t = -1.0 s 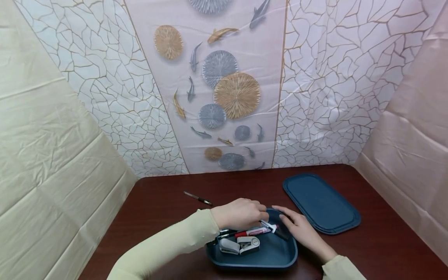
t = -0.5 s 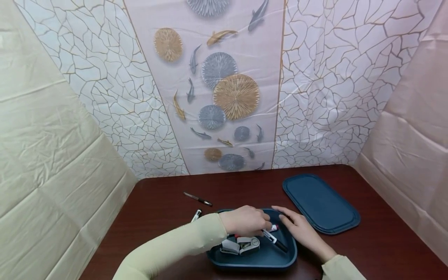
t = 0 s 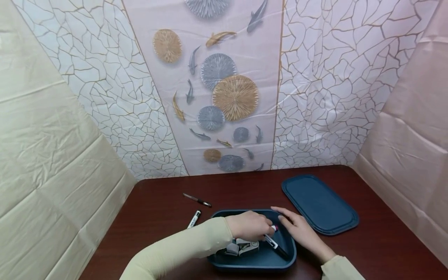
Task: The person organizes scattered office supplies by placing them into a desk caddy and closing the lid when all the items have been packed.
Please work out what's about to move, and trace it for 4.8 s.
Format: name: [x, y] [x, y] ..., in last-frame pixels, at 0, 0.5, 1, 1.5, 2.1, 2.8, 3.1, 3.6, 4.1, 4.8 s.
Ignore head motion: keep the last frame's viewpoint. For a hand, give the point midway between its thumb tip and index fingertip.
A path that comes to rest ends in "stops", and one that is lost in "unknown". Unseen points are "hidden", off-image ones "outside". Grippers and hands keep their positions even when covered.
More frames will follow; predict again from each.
white marker with black cap: [274, 244] [274, 246] [274, 246] [265, 245] stops
left hand: [271, 238] [271, 239] [273, 235] [271, 232] [268, 220] [259, 201] [245, 187] [219, 163] [204, 157] [192, 170]

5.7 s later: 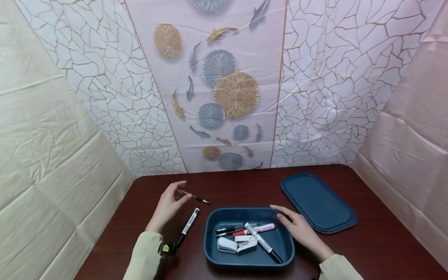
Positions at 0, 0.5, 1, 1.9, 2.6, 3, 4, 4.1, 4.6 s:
white marker with black cap: [188, 227] [188, 227] [188, 227] [187, 226] [187, 225] [190, 221] [190, 220] [190, 220] [188, 212]
left hand: [194, 188] [196, 202] [196, 211] [198, 217] [200, 218] [201, 218] [200, 217] [200, 217] [198, 209]

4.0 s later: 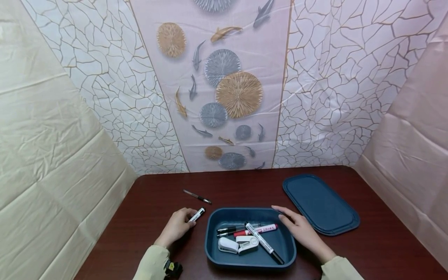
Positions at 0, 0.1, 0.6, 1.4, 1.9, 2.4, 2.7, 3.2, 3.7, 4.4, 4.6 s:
white marker with black cap: [193, 220] [192, 220] [191, 212] [184, 190] [177, 175] [168, 161] [164, 154] [166, 152] [176, 152] [198, 148] [203, 148]
left hand: [202, 217] [202, 217] [200, 209] [193, 187] [186, 173] [177, 160] [173, 153] [174, 150] [184, 150] [206, 147] [212, 146]

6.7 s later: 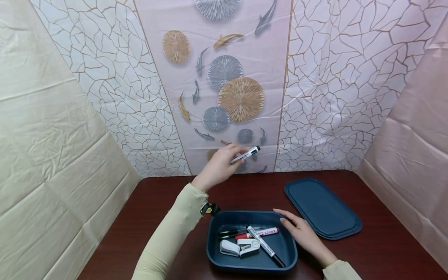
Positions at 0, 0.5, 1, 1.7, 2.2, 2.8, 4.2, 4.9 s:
white marker with black cap: [242, 157] [245, 165] [249, 173] [254, 186] [256, 194] [259, 203] [261, 221] [263, 229]
left hand: [251, 156] [254, 164] [259, 173] [264, 186] [267, 193] [269, 203] [270, 221] [272, 231]

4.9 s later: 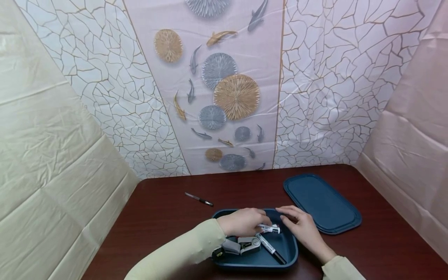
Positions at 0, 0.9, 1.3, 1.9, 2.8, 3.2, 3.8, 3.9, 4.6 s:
white marker with black cap: [262, 227] [265, 235] [266, 235] [267, 237] [262, 233] stops
left hand: [272, 228] [272, 235] [272, 235] [273, 235] [271, 229] [268, 213] [256, 190] [254, 188] [226, 177]

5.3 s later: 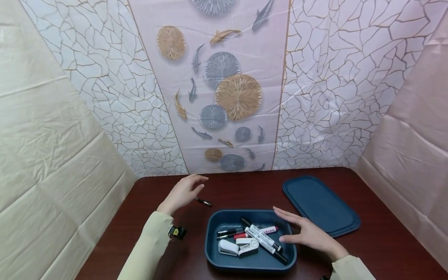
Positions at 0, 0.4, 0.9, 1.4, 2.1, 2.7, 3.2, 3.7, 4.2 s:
left hand: [211, 182] [208, 185] [206, 192] [203, 197] [202, 203] [203, 208] [202, 208] [204, 205] [206, 201]

